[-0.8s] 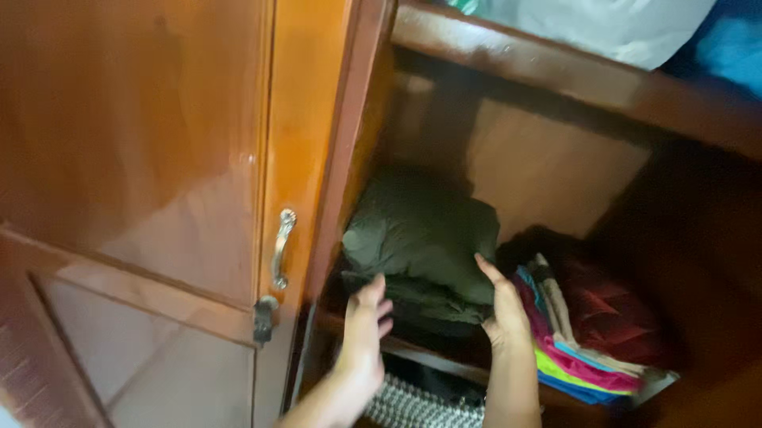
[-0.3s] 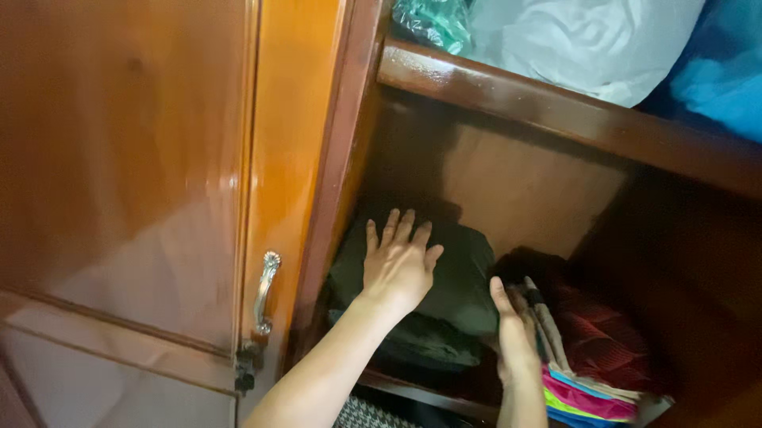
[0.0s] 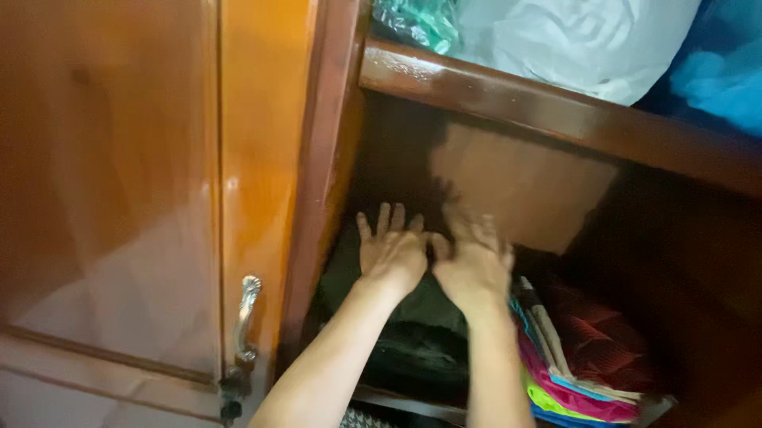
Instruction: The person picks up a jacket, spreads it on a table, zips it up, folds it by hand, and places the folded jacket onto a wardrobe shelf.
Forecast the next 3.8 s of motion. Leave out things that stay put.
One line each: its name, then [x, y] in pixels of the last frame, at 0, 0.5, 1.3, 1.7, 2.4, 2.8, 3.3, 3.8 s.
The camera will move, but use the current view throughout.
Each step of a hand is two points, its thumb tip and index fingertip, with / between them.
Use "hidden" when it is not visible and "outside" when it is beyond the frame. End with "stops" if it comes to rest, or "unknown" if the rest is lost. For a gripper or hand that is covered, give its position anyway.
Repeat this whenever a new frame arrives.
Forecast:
dark green folded jacket: [402, 283] [419, 271] [398, 276] [397, 290] [392, 279] [385, 279] [386, 289] [361, 302]
left hand: [425, 239]/[417, 217] [429, 254]/[421, 230] [361, 290]/[372, 239] [344, 340]/[354, 284] [338, 348]/[341, 320] [340, 375]/[348, 344] [349, 343]/[353, 320] [300, 352]/[266, 292]
right hand: [442, 242]/[463, 212] [428, 255]/[434, 236] [401, 254]/[413, 230] [379, 278]/[406, 248] [388, 334]/[398, 267] [383, 328]/[389, 276] [375, 353]/[390, 272] [316, 333]/[360, 269]

